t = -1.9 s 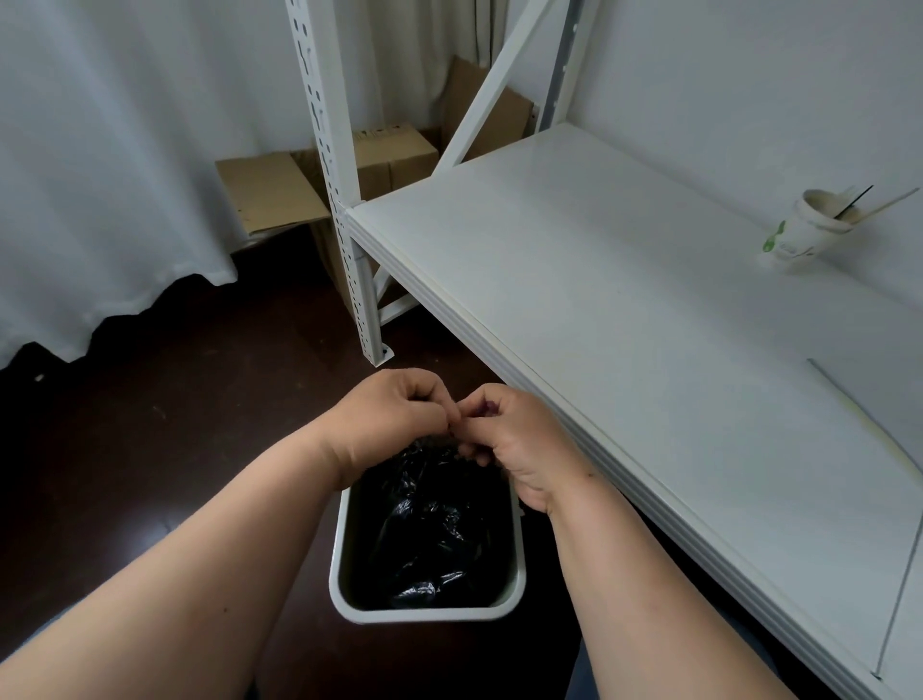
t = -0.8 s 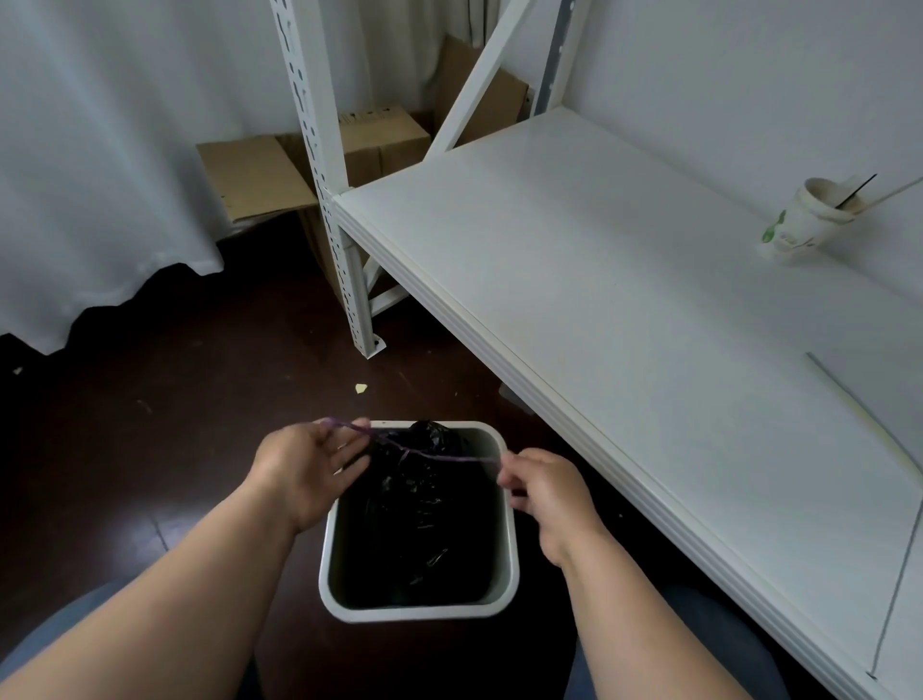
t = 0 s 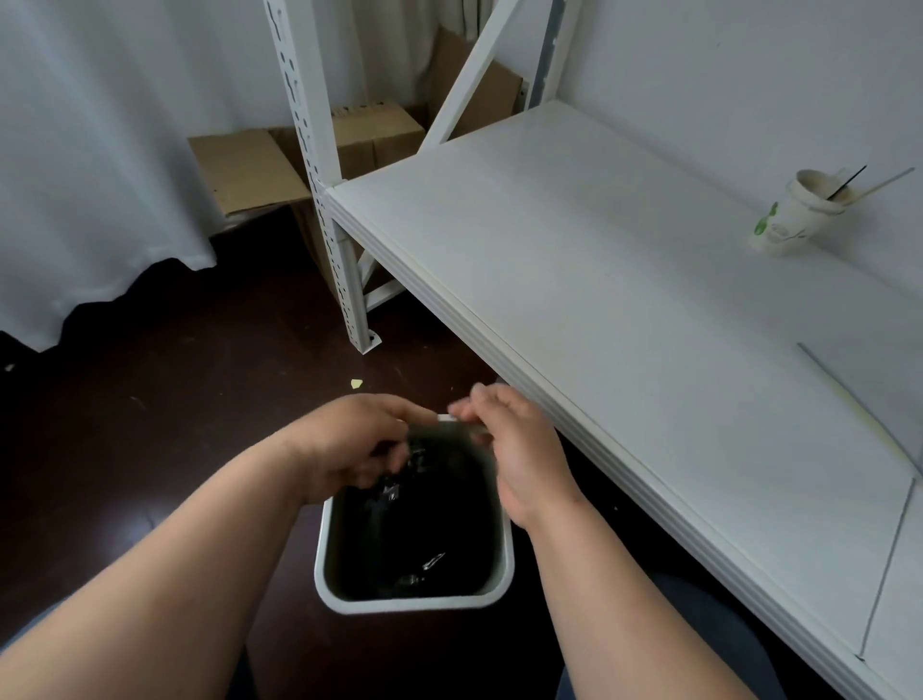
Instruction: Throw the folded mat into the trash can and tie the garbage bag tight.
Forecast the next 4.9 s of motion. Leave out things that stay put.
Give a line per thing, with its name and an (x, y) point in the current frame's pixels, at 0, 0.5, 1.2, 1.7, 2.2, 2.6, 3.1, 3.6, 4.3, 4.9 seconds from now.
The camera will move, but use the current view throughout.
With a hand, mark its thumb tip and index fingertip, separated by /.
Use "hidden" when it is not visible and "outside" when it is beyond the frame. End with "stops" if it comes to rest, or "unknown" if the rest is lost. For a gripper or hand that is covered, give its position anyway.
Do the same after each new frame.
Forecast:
black garbage bag with purple drawstring: (414, 520) (400, 537) (402, 522) (404, 534) (396, 539) (395, 531) (407, 512) (411, 511) (422, 434) (422, 434)
left hand: (397, 431)/(435, 430) (413, 370)/(433, 376) (386, 369)/(404, 391) (417, 420)/(428, 432) (406, 450)/(439, 448) (413, 442)/(422, 444) (381, 433)/(385, 440) (367, 439)/(375, 429) (372, 332)/(382, 314) unknown
right hand: (473, 391)/(461, 421) (408, 471)/(399, 458) (425, 437)/(408, 438) (427, 453)/(400, 441) (424, 457)/(426, 439) (427, 433)/(438, 445) (450, 458)/(468, 478) (460, 461)/(476, 465) (432, 414)/(431, 420) unknown

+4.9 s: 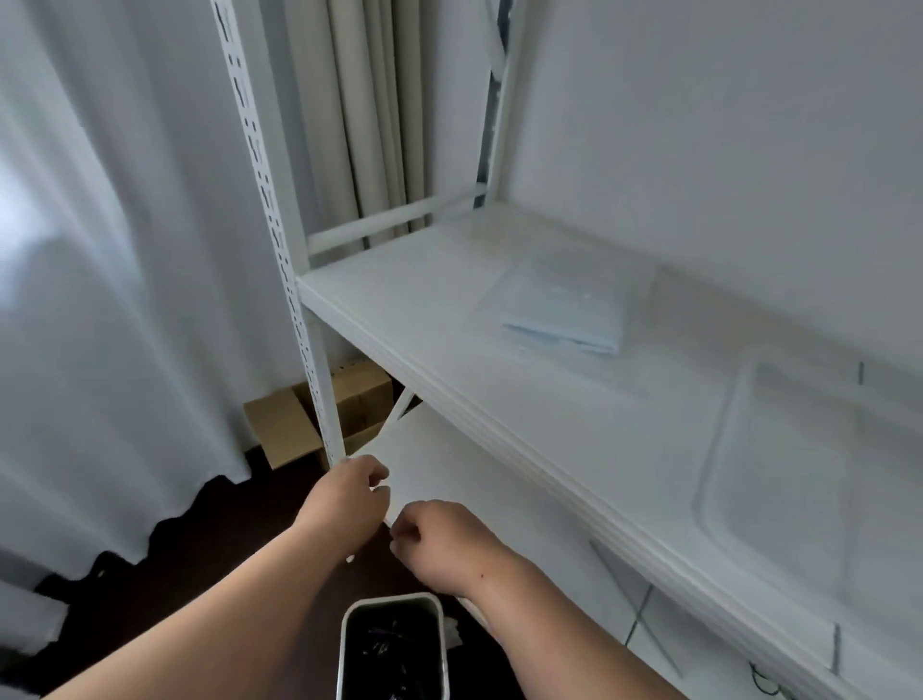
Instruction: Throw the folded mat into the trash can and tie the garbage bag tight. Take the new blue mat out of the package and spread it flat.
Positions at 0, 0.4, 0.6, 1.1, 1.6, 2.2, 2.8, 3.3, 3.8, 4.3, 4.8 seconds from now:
blue and white mat: (568, 305) (568, 305) (568, 305) (568, 305) (568, 305) (562, 298) (549, 307) (502, 309) (465, 249) (585, 220) (734, 377)
clear plastic package: (565, 310) (565, 310) (565, 310) (565, 310) (563, 286) (572, 287) (571, 280) (595, 293) (574, 313) stops
left hand: (382, 479)/(386, 461) (432, 390)/(436, 382) (447, 373)/(452, 365) (492, 348)/(505, 339) (528, 336)/(538, 323) (532, 316)/(536, 320) (526, 314)/(530, 307) (466, 300)/(478, 280) (414, 174)/(435, 176) (517, 262)/(569, 233) (772, 458)/(767, 363)
right hand: (396, 532)/(392, 529) (461, 439)/(447, 444) (495, 399)/(482, 406) (575, 361)/(565, 343) (570, 294)/(562, 301) (549, 288)/(541, 287) (550, 274)/(532, 310) (561, 277)/(566, 302) (539, 320)/(536, 328) (636, 281)/(585, 289) (851, 386)/(758, 366)

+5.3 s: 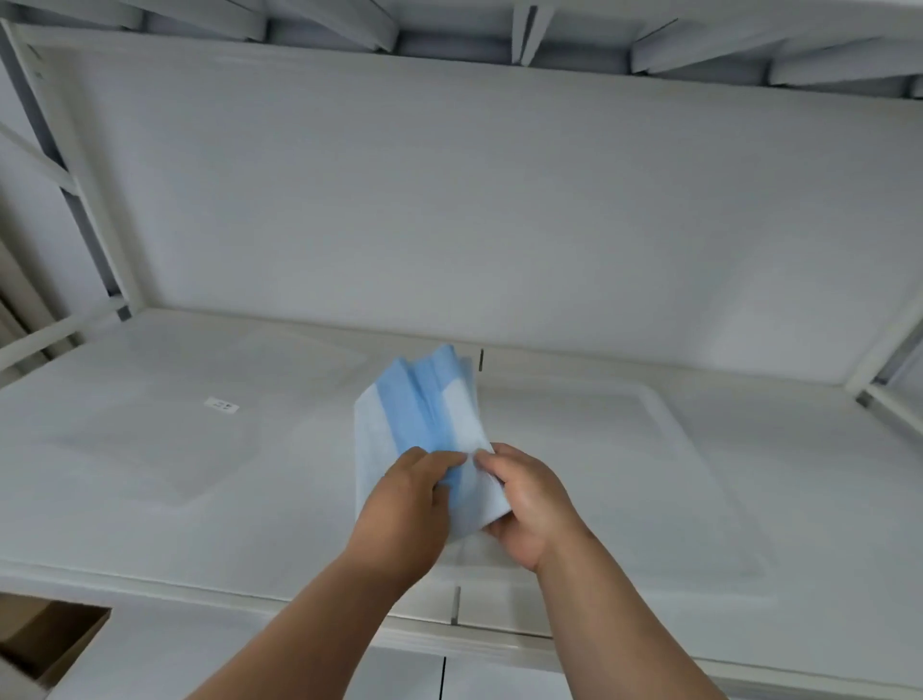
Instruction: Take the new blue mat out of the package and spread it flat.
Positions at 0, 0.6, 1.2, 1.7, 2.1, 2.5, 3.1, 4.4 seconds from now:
blue and white mat: (425, 437) (504, 459) (499, 437) (499, 439) (551, 492) (563, 526) (552, 541) (551, 557)
left hand: (437, 480)/(460, 450) (436, 430)/(450, 434) (440, 441)/(431, 407) (430, 401)/(427, 392) (463, 418)/(468, 434) (521, 513)/(500, 522) (466, 504)/(431, 478) (454, 476)/(420, 460)
right hand: (476, 459)/(460, 455) (573, 462)/(595, 444) (607, 435)/(590, 432) (615, 432)/(604, 425) (623, 479)/(637, 489) (637, 486)/(635, 474) (568, 501)/(595, 515) (574, 459)/(558, 457)

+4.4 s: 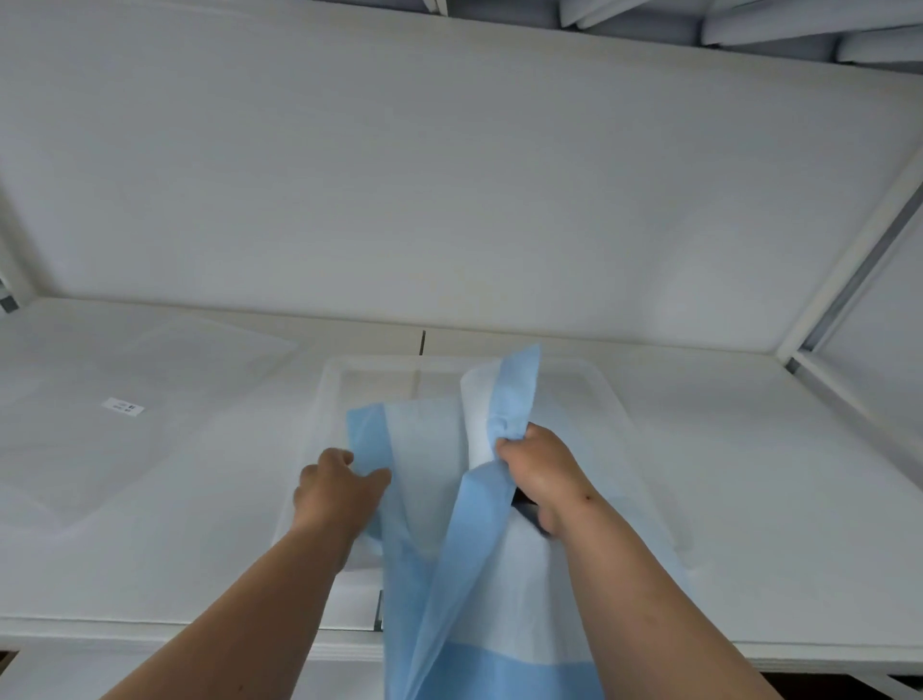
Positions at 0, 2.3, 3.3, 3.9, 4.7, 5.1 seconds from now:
blue and white mat: (483, 548) (492, 518) (502, 512) (503, 499) (502, 504) (509, 497)
left hand: (382, 471)/(349, 455) (535, 517)/(491, 465) (545, 491)/(519, 432) (591, 508)/(572, 452) (594, 509)/(579, 456) (588, 478)/(562, 441)
right hand: (506, 446)/(489, 445) (699, 489)/(677, 491) (717, 452)/(714, 431) (639, 466)/(665, 447) (660, 493)/(660, 492) (653, 433)/(654, 445)

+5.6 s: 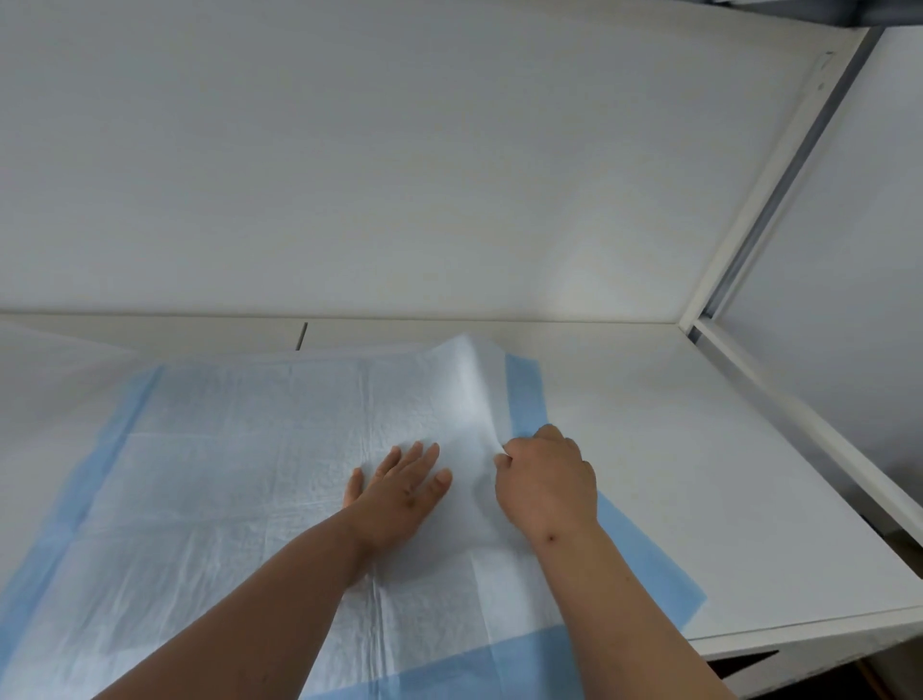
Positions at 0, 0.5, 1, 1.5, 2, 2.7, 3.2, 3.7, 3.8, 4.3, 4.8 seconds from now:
blue and white mat: (361, 522) (331, 519) (315, 518) (316, 521) (318, 523) (313, 530) (308, 528) (313, 528) (308, 532) (296, 541) (298, 544)
left hand: (445, 470)/(438, 440) (390, 426)/(406, 425) (315, 411)/(380, 419) (458, 472)/(445, 433) (461, 496)/(456, 452) (467, 484)/(453, 448) (477, 501)/(454, 449) (459, 423)/(457, 466) (497, 421)/(482, 482) (426, 478)/(424, 488) (471, 479)/(487, 502)
right hand: (507, 448)/(510, 466) (448, 416)/(437, 422) (381, 489)/(349, 428) (534, 451)/(509, 463) (532, 496)/(499, 518) (535, 589)/(494, 565) (485, 554)/(463, 594) (466, 534)/(468, 514) (451, 528)/(467, 483) (479, 563)/(483, 502) (505, 569)/(494, 583)

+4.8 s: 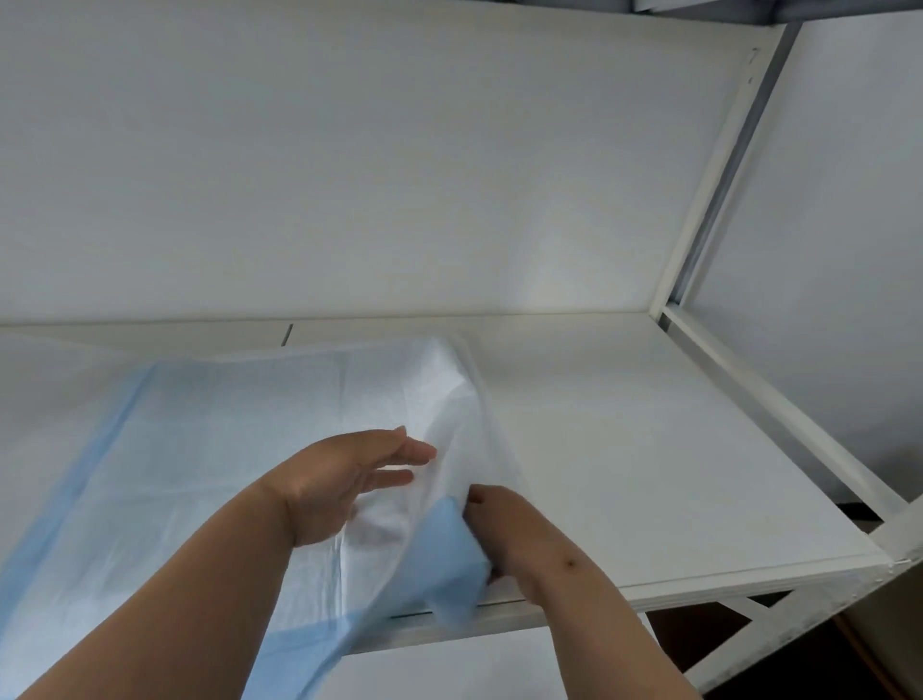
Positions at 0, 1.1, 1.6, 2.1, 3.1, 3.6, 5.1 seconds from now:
blue and white mat: (267, 505) (300, 509) (294, 510) (302, 512) (316, 503) (317, 503) (282, 499)
left hand: (412, 437)/(433, 462) (493, 530)/(459, 464) (472, 494)/(436, 445) (469, 500)/(446, 457) (496, 481)/(493, 444) (509, 484)/(493, 443) (350, 507)/(334, 449)
right hand: (451, 522)/(441, 534) (496, 509)/(521, 531) (493, 509)/(498, 534) (525, 592)/(523, 519) (561, 602)/(587, 608) (581, 609)/(589, 632) (398, 424)/(430, 386)

